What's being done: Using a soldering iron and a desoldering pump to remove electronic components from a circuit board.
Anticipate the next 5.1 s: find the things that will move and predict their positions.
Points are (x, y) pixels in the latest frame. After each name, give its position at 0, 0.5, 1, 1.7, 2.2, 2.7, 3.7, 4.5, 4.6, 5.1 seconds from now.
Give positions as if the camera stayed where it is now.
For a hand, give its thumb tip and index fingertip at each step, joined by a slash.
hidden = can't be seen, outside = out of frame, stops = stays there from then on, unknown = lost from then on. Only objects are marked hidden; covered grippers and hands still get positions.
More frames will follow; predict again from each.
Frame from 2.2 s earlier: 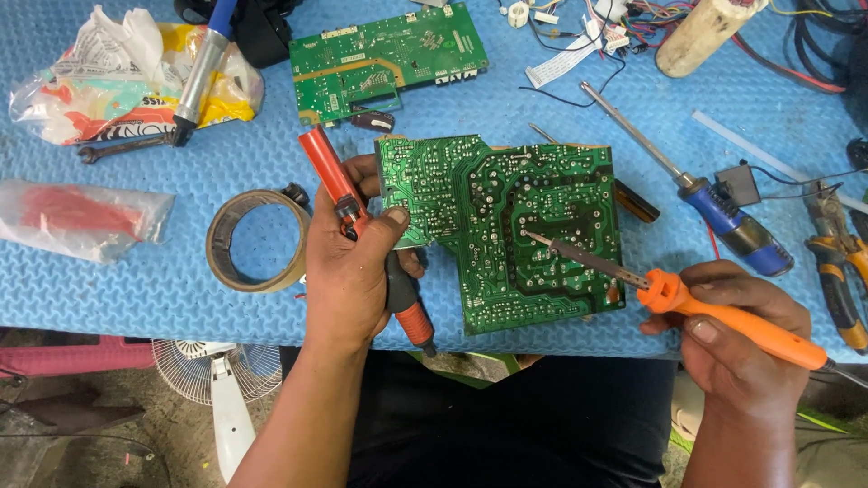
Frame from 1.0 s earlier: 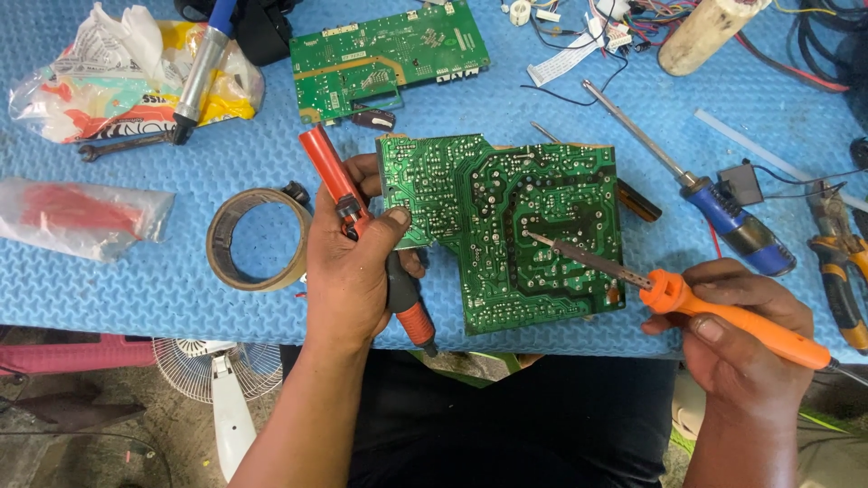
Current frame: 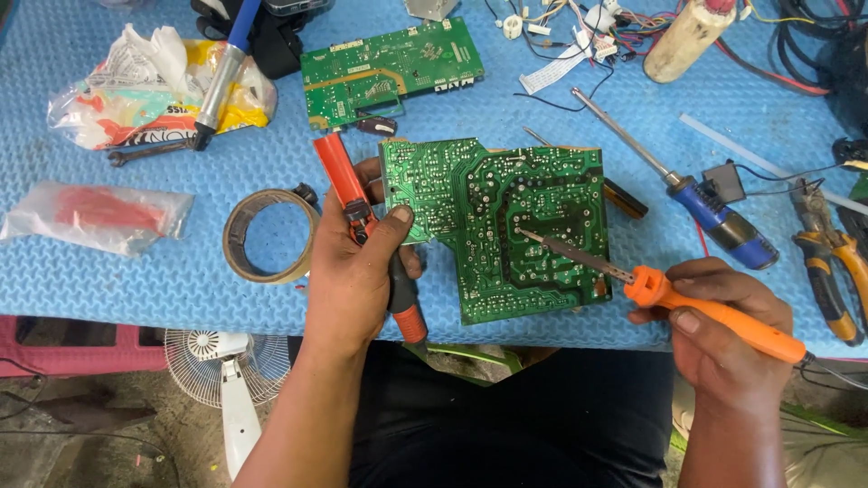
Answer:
red and black desoldering pump: (374, 244) (386, 260) (386, 262) (384, 264) (382, 278) (327, 289) (322, 197) (393, 205) (413, 205) (432, 208)
large green notched circuit board: (505, 226) (504, 231) (503, 227) (495, 228) (502, 237) (500, 244) stops
left hand: (405, 211)/(382, 167) (415, 233)/(387, 174) (416, 235)/(381, 174) (412, 238)/(377, 175) (411, 247)/(362, 174) (345, 253)/(318, 192) (348, 208)/(362, 148) (421, 224)/(420, 153) (442, 224)/(438, 160) (461, 226)/(461, 167)
right hand: (681, 314)/(679, 286) (670, 328)/(678, 299) (666, 336)/(675, 307) stops

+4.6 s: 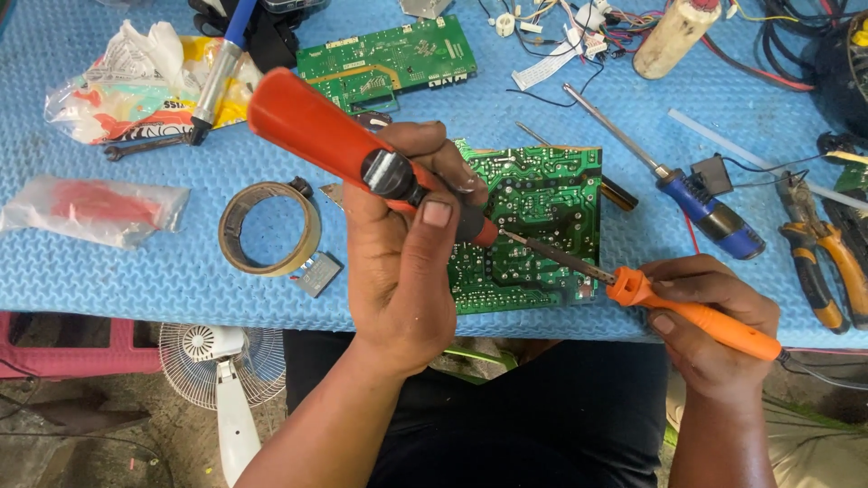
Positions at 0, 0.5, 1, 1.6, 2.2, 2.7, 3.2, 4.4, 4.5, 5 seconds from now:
orange-handled soldering iron: (635, 289) (634, 290) (636, 291) (642, 290) (695, 265) (668, 268) (664, 274) (653, 285) stops
red and black desoldering pump: (404, 186) (423, 189) (436, 196) (484, 274) (316, 208) (394, 217) (378, 237) (375, 264) stops
large green notched circuit board: (494, 225) (494, 225) (494, 225) (494, 225) (494, 225) (506, 206) (497, 203) (498, 217) stops
left hand: (432, 204)/(429, 142) (451, 206)/(451, 149) (469, 210)/(468, 160) (523, 268)/(519, 233) (398, 211)/(374, 160) (435, 204)/(392, 129) (421, 229)/(391, 199) (420, 258)/(391, 211) stops
right hand: (654, 318)/(665, 293) (653, 320)/(664, 293) (655, 320)/(665, 295) (661, 316)/(670, 291) (726, 294)/(727, 270) (705, 285)/(701, 262) (702, 295)/(701, 258) (685, 309)/(684, 277) (684, 305)/(682, 275) (666, 315)/(674, 279)

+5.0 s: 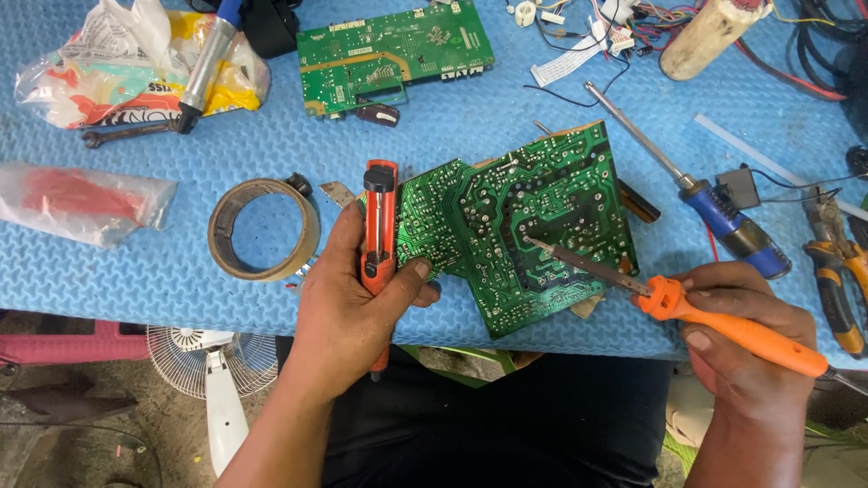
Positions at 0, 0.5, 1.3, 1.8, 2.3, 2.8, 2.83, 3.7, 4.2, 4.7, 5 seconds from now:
orange-handled soldering iron: (669, 301) (673, 288) (672, 283) (670, 283) (671, 281) (671, 282) (671, 283) (704, 358) (755, 347) (739, 352) (677, 377)
red and black desoldering pump: (378, 271) (377, 271) (376, 272) (318, 283) (267, 327) (337, 259) (338, 257) (374, 210) (312, 277) (300, 249) (310, 229)
left hand: (424, 269)/(397, 214) (424, 266)/(394, 211) (421, 266)/(381, 189) (302, 269)/(340, 262) (206, 311)/(286, 285) (237, 188)/(320, 203) (236, 185)/(321, 199) (325, 165)/(335, 134) (48, 219)/(312, 289) (215, 175)/(260, 161) (144, 165)/(261, 179)
right hand: (685, 334)/(695, 298) (704, 313)/(691, 283) (695, 310)/(698, 277) (695, 310)/(697, 279) (693, 308)/(699, 278) (695, 309)/(699, 277) (695, 309)/(698, 278) (745, 394)/(751, 355) (789, 385)/(804, 349) (769, 393)/(786, 358) (713, 417)/(717, 383)

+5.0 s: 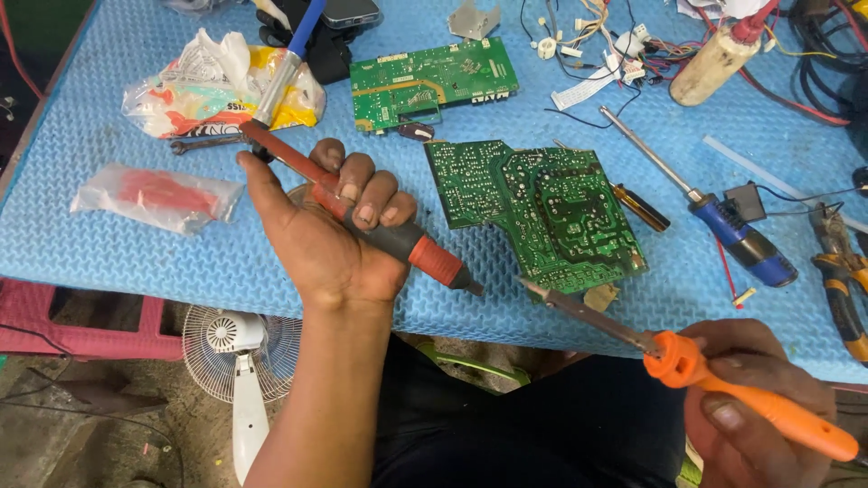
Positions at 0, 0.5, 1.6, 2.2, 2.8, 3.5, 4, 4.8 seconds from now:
orange-handled soldering iron: (681, 363) (653, 363) (700, 361) (740, 345) (741, 326) (704, 299) (681, 298) (675, 297)
red and black desoldering pump: (362, 214) (360, 215) (359, 213) (359, 207) (376, 199) (404, 235) stops
large green notched circuit board: (534, 213) (534, 213) (534, 213) (534, 213) (534, 213) (539, 230) (535, 230) (530, 231)
left hand: (243, 158)/(329, 171) (241, 164)/(326, 184) (246, 162)/(323, 185) (306, 171)/(317, 159) (315, 157)/(340, 160) (454, 234)/(415, 155) (450, 237)/(423, 166) (452, 233)/(421, 156)
right hand: (715, 400)/(717, 367) (687, 398)/(683, 367) (735, 397)/(733, 361) (779, 390)/(791, 351) (799, 388)/(796, 338) (722, 322)/(739, 293) (700, 316)/(712, 288) (693, 317)/(703, 289)

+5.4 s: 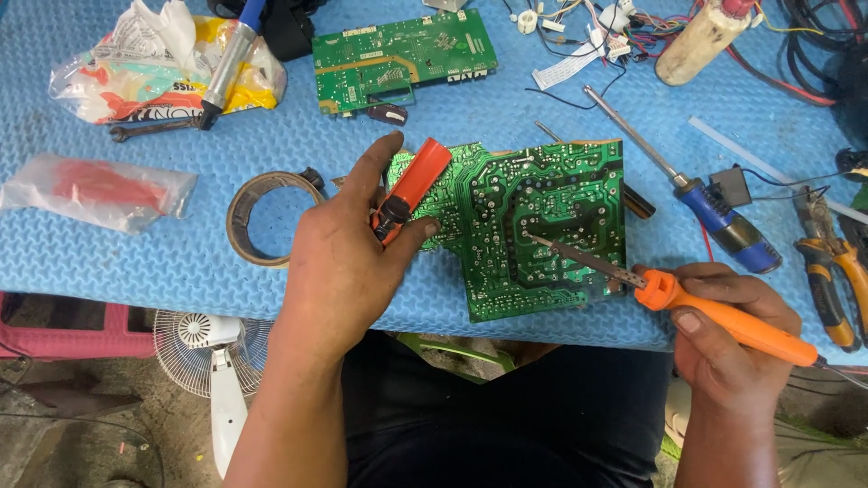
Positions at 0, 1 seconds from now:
orange-handled soldering iron: (665, 293) (647, 315)
right hand: (683, 312)/(693, 285) (663, 337)/(671, 311)

